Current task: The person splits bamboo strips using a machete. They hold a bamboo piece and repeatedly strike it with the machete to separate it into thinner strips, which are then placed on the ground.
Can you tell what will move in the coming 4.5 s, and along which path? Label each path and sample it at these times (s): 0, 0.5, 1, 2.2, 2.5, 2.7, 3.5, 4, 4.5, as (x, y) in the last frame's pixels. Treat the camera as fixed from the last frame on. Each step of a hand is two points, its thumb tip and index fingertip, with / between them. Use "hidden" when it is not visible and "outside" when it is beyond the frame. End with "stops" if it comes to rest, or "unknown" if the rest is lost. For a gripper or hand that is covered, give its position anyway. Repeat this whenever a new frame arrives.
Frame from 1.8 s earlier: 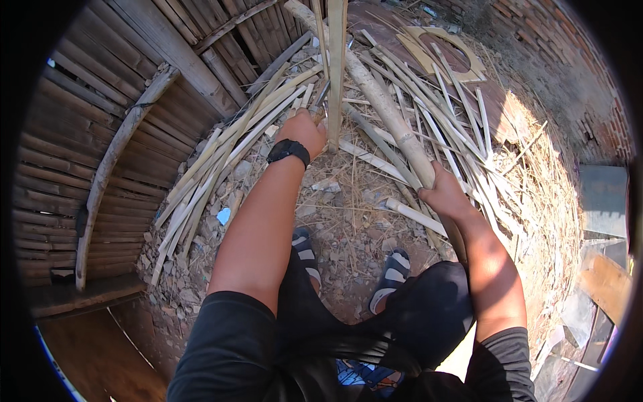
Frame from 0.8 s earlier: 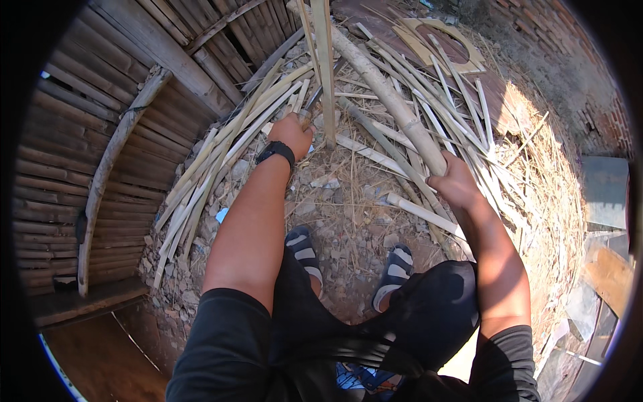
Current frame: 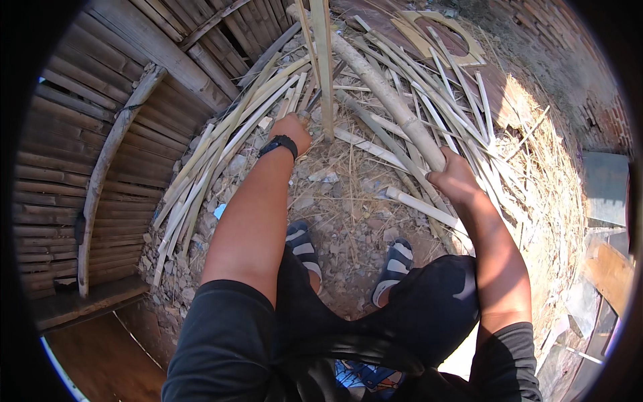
machete with wooden handle: (314, 102) (321, 106) (319, 107) (317, 130) (317, 128) (324, 127) (325, 129) (329, 136) (332, 133)
thick round bamboo pole: (400, 111) (392, 131) (448, 104) (370, 151) (419, 119) (454, 116) (433, 132) (401, 150) (456, 163)
wide flat bamboo strip: (323, 48) (334, 65) (332, 65) (320, 67) (322, 73) (337, 76) (333, 80) (365, 90) (405, 110)
thin bamboo sliver: (307, 35) (320, 55) (318, 58) (301, 60) (306, 68) (321, 72) (318, 76) (343, 86) (370, 73)
left hand: (303, 134)/(292, 125) (309, 131)/(299, 123) (310, 139)/(300, 132) (310, 157)/(302, 150) (311, 156)/(303, 149) (315, 155)/(307, 149) (314, 162)/(305, 156) (322, 172)/(312, 173) (307, 172)/(301, 172)
right hand: (432, 174)/(436, 155) (424, 183)/(430, 166) (436, 150)/(443, 136) (407, 199)/(411, 184) (424, 165)/(429, 150) (432, 166)/(438, 150) (429, 190)/(434, 175) (441, 205)/(440, 193) (466, 214)/(471, 206)

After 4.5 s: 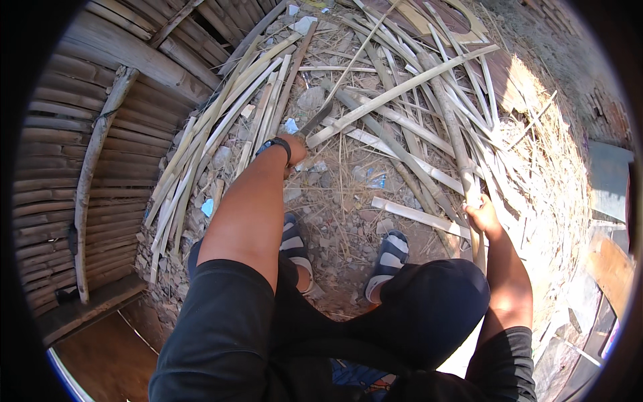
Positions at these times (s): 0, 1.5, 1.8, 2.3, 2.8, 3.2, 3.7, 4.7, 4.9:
machete with wooden handle: (320, 117) (433, 76) (432, 82) (440, 86) (451, 84) (457, 82) (472, 68) (332, 73) (335, 86)
thick round bamboo pole: (458, 146) (417, 143) stops
wide flat bamboo strip: (400, 89) (400, 89) (374, 91) (384, 85) (387, 93) (379, 85) (264, 15) (181, 55) (195, 48)
thin bamboo sliver: (360, 50) (348, 77) stops
left hand: (294, 161)/(287, 160) (308, 171)/(293, 158) (307, 169)/(292, 154) (318, 158)/(306, 143) (321, 155)/(309, 146) (330, 127)/(307, 130) (265, 14)/(293, 49) (112, 67)/(163, 88) unknown
right hand: (467, 204)/(473, 195) (445, 136)/(443, 135) (445, 141)/(443, 141) (449, 138)/(445, 140) (456, 134)/(453, 137) (460, 133)/(457, 135) (452, 119)/(455, 123) (339, 154)/(337, 127) (350, 155)/(350, 134)

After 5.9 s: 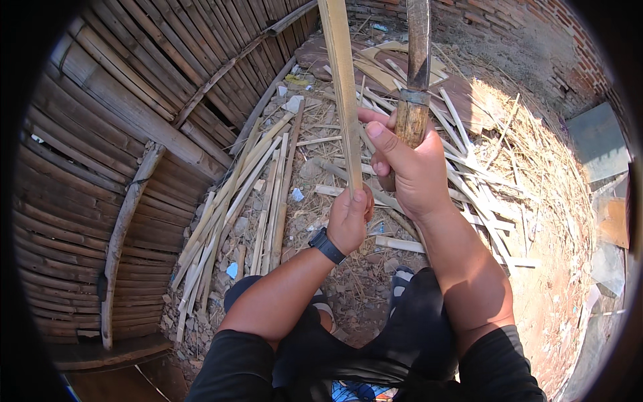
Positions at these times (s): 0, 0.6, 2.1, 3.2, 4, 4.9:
machete with wooden handle: (418, 65) (359, 32) (328, 157) (252, 208) (225, 215) (289, 203)
wide flat bamboo strip: (344, 80) (385, 60) (259, 182) (184, 201) (177, 206) (191, 197)
left hand: (359, 189)/(368, 205) (270, 130)/(295, 109) (82, 160)/(112, 120) (70, 226)/(110, 190) (76, 231)/(110, 202) (69, 227)/(108, 194)
right hand: (371, 123)/(374, 115) (374, 173)/(382, 152) (377, 219)/(372, 194) (280, 262)/(289, 245) (264, 257)/(266, 238) (299, 244)/(304, 233)

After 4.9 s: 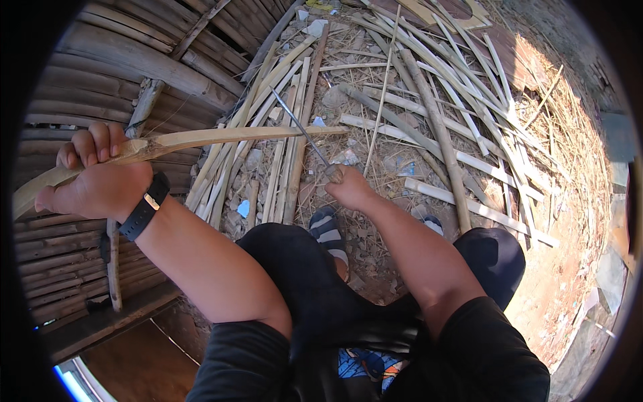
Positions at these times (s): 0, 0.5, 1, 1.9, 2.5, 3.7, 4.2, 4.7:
machete with wooden handle: (306, 138) (265, 133) (285, 149) (322, 160) (347, 166) (338, 163) (347, 169) (309, 159)
wide flat bamboo strip: (181, 140) (183, 143) (179, 171) (183, 165) (188, 151) (191, 145) (194, 145) (196, 148)
left hand: (44, 217)/(76, 163) (40, 219)/(70, 171) (27, 221)/(39, 227) (31, 199)/(47, 189) (42, 184)/(62, 169) (47, 160)/(58, 157) (46, 162)/(55, 167) (50, 163)/(58, 163)
right hand: (317, 186)/(323, 172) (310, 201)/(317, 185) (296, 205)/(304, 192) (330, 206)/(338, 193) (346, 205)/(356, 193) (325, 196)/(327, 202) (337, 205)/(343, 205) (333, 206)/(341, 195)

